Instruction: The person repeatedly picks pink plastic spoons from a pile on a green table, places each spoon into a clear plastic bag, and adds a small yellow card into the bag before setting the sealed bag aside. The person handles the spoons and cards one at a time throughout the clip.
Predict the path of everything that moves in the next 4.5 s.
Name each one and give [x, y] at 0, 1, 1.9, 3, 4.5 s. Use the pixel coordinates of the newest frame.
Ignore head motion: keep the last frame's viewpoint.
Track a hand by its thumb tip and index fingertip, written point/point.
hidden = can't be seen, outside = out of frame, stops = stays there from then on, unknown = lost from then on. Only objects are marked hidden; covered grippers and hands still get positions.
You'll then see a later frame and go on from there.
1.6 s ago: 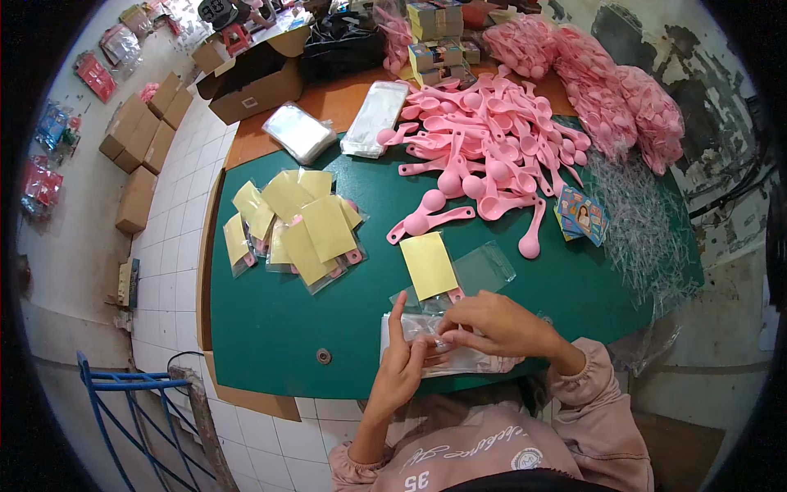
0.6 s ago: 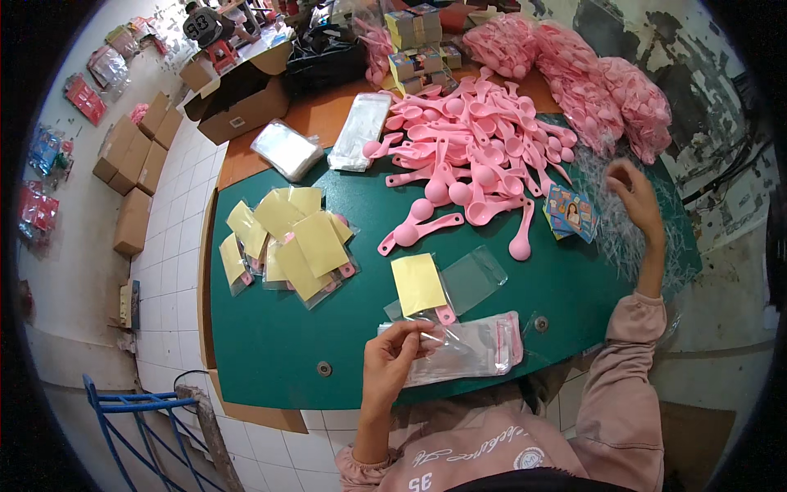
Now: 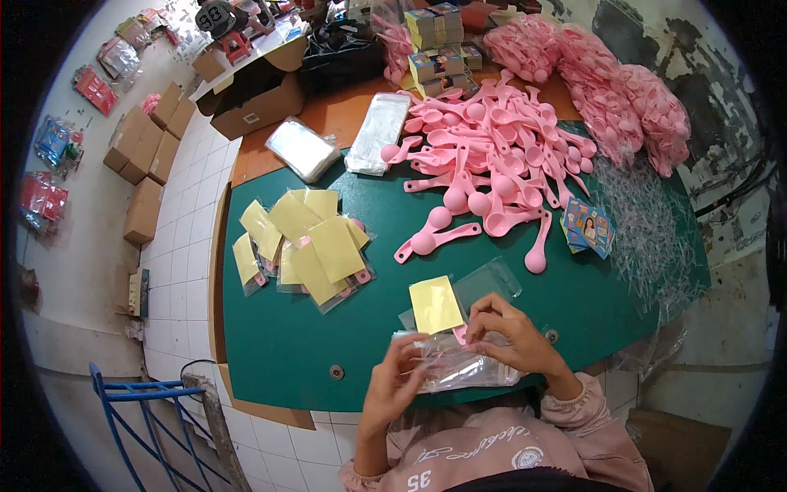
bagged spoon with yellow card: [438, 311] [408, 291] [264, 226] hidden hidden
pile of bagged spoons with yellow cards: [303, 245] [303, 245] [252, 232] hidden hidden
left hand: [427, 362]/[428, 345] [404, 332]/[396, 305] [284, 238]/[259, 208] [235, 330]/[239, 324] [247, 375]/[246, 368]
right hand: [474, 349]/[471, 336] [475, 327]/[472, 306] [476, 247]/[465, 231] [475, 253]/[464, 235] [475, 246]/[466, 234]

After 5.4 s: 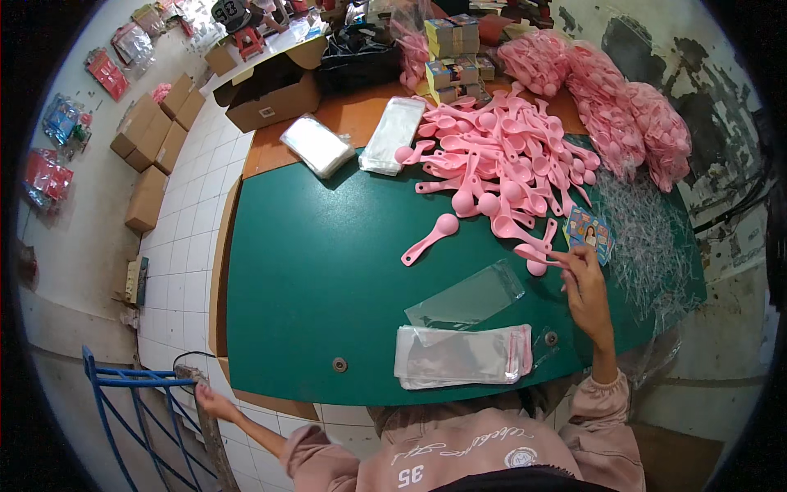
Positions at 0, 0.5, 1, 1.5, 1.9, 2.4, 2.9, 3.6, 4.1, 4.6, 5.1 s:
pink plastic spoon: [540, 256] [533, 248] [498, 227] [487, 241] [482, 261] [447, 298] [460, 311] [468, 313] [482, 324] [491, 303] [467, 307]
clear plastic bag: [465, 301] [471, 296] [440, 292] [452, 294] [466, 293] [454, 278] [478, 288] [493, 298] [490, 312] [491, 294] [449, 300]
picture card with yellow back: [590, 234] [590, 234] [590, 234] [590, 234] [590, 234] [588, 235] [561, 232] [526, 284] [495, 304] [485, 285] [448, 292]
left hand: [204, 387]/[199, 384] [471, 285]/[469, 260] [447, 252]/[447, 257] [456, 263]/[458, 259] [467, 257]/[483, 258] [444, 242]/[466, 254] [478, 265]/[493, 275] [490, 277]/[495, 280] [456, 323]/[460, 265] [458, 309]/[446, 261] [445, 359]/[418, 317]
right hand: [567, 271]/[558, 256] [556, 254]/[553, 240] [524, 209]/[526, 198] [512, 224]/[514, 206] [501, 238]/[509, 219] [604, 232]/[614, 224] [589, 229]/[595, 217] [560, 267]/[559, 255] [512, 300]/[506, 287] [513, 292]/[516, 281] [468, 374]/[463, 359]

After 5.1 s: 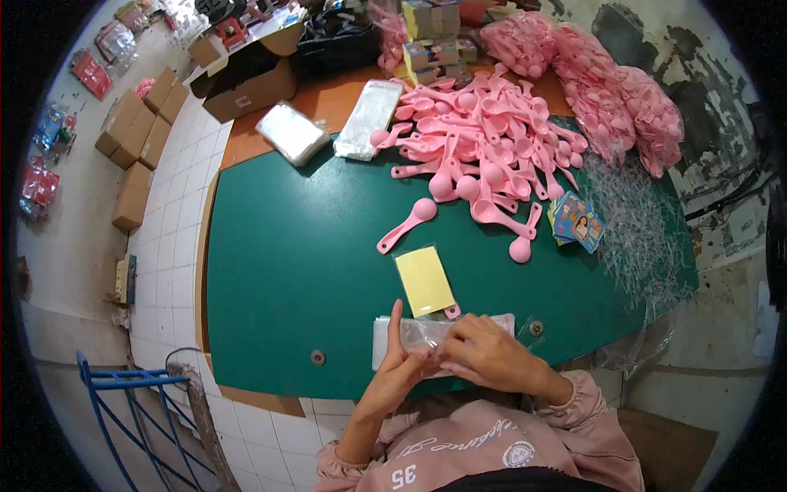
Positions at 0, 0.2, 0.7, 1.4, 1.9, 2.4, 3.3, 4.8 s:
clear plastic bag: [427, 289] [428, 292] [413, 285] [406, 297] [412, 301] [416, 299] [415, 305] [267, 260]
picture card with yellow back: [424, 280] [423, 284] [413, 276] [411, 286] [413, 292] [415, 292] [415, 304] [265, 258]
pile of pink plastic spoons: [489, 139] [489, 139] [489, 139] [489, 139] [489, 139] [489, 139] [489, 139] [481, 159]
left hand: [423, 351]/[396, 307] [423, 354]/[390, 309] [411, 335]/[381, 287] [412, 345]/[390, 301] [420, 343]/[419, 309] [412, 348]/[432, 347] [420, 345]/[410, 338] [315, 308]/[290, 283]
right hand: [448, 366]/[442, 351] [438, 370]/[439, 357] [449, 363]/[453, 352] [431, 364]/[431, 350] [542, 338]/[539, 324] [457, 350]/[456, 322] [454, 326]/[462, 321] [463, 137]/[470, 113]

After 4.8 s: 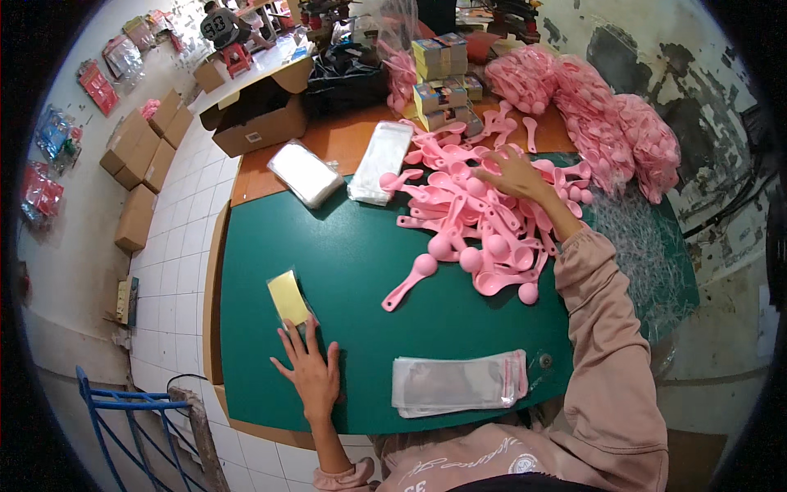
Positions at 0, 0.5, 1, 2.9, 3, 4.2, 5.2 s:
clear plastic bag: [291, 301] [246, 302] [224, 304] stops
picture card with yellow back: [289, 299] [244, 300] [221, 302] stops
pile of pink plastic spoons: [492, 199] [481, 227] stops
pink plastic spoon: [505, 280] [505, 280] [496, 336] [531, 377] [530, 377] [465, 407] [457, 370]
clear plastic bag: [459, 383] [459, 383] [459, 383] [477, 367] [477, 366] [466, 369] [458, 342]
picture card with yellow back: [585, 259] [585, 259] [585, 259] [585, 259] [585, 259] [588, 262] [510, 330]
left hand: [332, 344]/[307, 320] [274, 332]/[261, 312] [421, 359]/[421, 344] [480, 369]/[483, 343] [481, 369]/[484, 343] [459, 352]/[477, 347] [455, 326]/[464, 326]
right hand: [475, 177]/[480, 152] [484, 241]/[483, 221] [508, 330]/[509, 315] [541, 348]/[562, 328] [538, 348]/[557, 327] [598, 251]/[607, 242] [536, 311]/[532, 299]

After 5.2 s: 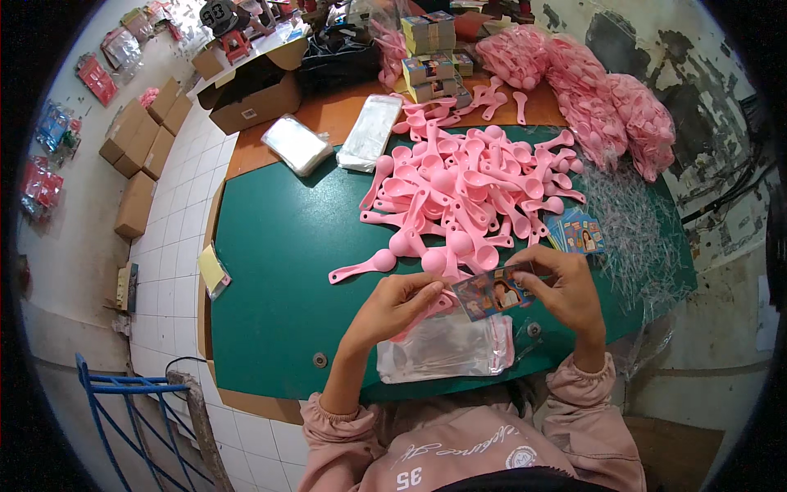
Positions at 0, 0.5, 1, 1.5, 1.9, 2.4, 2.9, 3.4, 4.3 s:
pink plastic spoon: [427, 312] [433, 316] [429, 314] [450, 324] [452, 299] [448, 290] [444, 281] [454, 277] [455, 277]
clear plastic bag: [443, 305] [447, 306] [446, 303] [459, 314] [455, 291] [439, 268] [442, 252] stops
picture card with yellow back: [494, 292] [490, 295] [493, 289] [468, 301] [447, 279] [432, 254] [439, 237] [440, 245] [441, 246]
left hand: [438, 288]/[449, 289] [451, 295]/[455, 296] [447, 290]/[454, 292] [440, 312]/[444, 273] [416, 299]/[402, 262] [429, 294]/[421, 263] [431, 303]/[430, 280] [432, 313]/[412, 269] [432, 306]/[405, 264]
right hand: [521, 272]/[517, 260] [512, 280]/[509, 268] [517, 277]/[520, 265] [472, 300]/[486, 288] [487, 288]/[491, 279] [460, 312]/[445, 277] [455, 306]/[439, 268] [454, 336]/[453, 323] [447, 326]/[445, 317]

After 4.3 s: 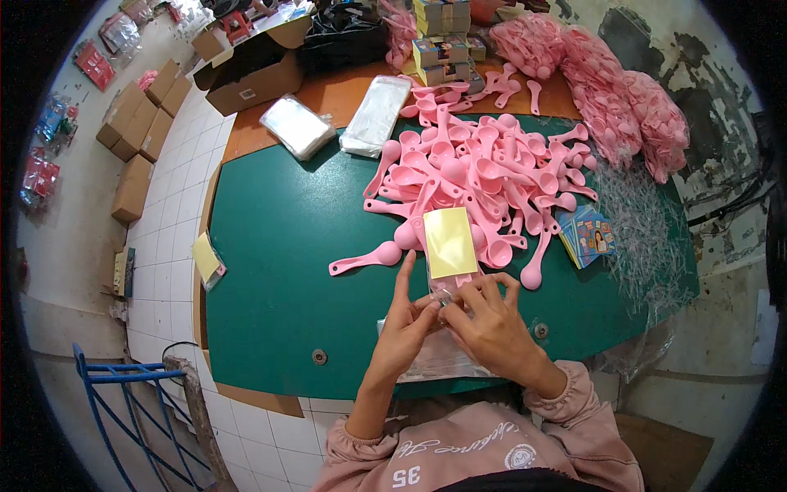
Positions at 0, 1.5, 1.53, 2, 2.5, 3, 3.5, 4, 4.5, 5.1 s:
pink plastic spoon: [462, 273] [471, 273] [471, 276] [469, 277] [466, 278] [409, 267] [289, 237] stops
clear plastic bag: [451, 252] [461, 250] [459, 252] [456, 252] [451, 253] [393, 245] [276, 228] stops
picture card with yellow back: [450, 241] [458, 240] [457, 241] [454, 244] [449, 245] [389, 238] [273, 223] stops
pink plastic spoon: hidden hidden hidden hidden hidden hidden [508, 262] [516, 311] [511, 246] [478, 275]
clear plastic bag: hidden hidden hidden hidden [451, 340] [451, 340] [470, 336] [463, 331] [469, 282] [493, 263]
left hand: [438, 303]/[409, 257] [438, 305]/[448, 287] [438, 307]/[446, 289] [445, 303]/[439, 300] [439, 295]/[432, 293] [376, 291]/[363, 254] [465, 322]/[458, 304] [455, 312]/[450, 299] [456, 263]/[455, 239] [476, 238]/[496, 249]
right hand: [452, 325]/[451, 316] [482, 303]/[478, 284] [481, 306]/[478, 286] [481, 288]/[484, 284] [481, 281]/[479, 269] [480, 251]/[481, 236] [495, 228]/[493, 196] [535, 289]/[535, 274] [540, 232]/[548, 212] [559, 270]/[513, 236]

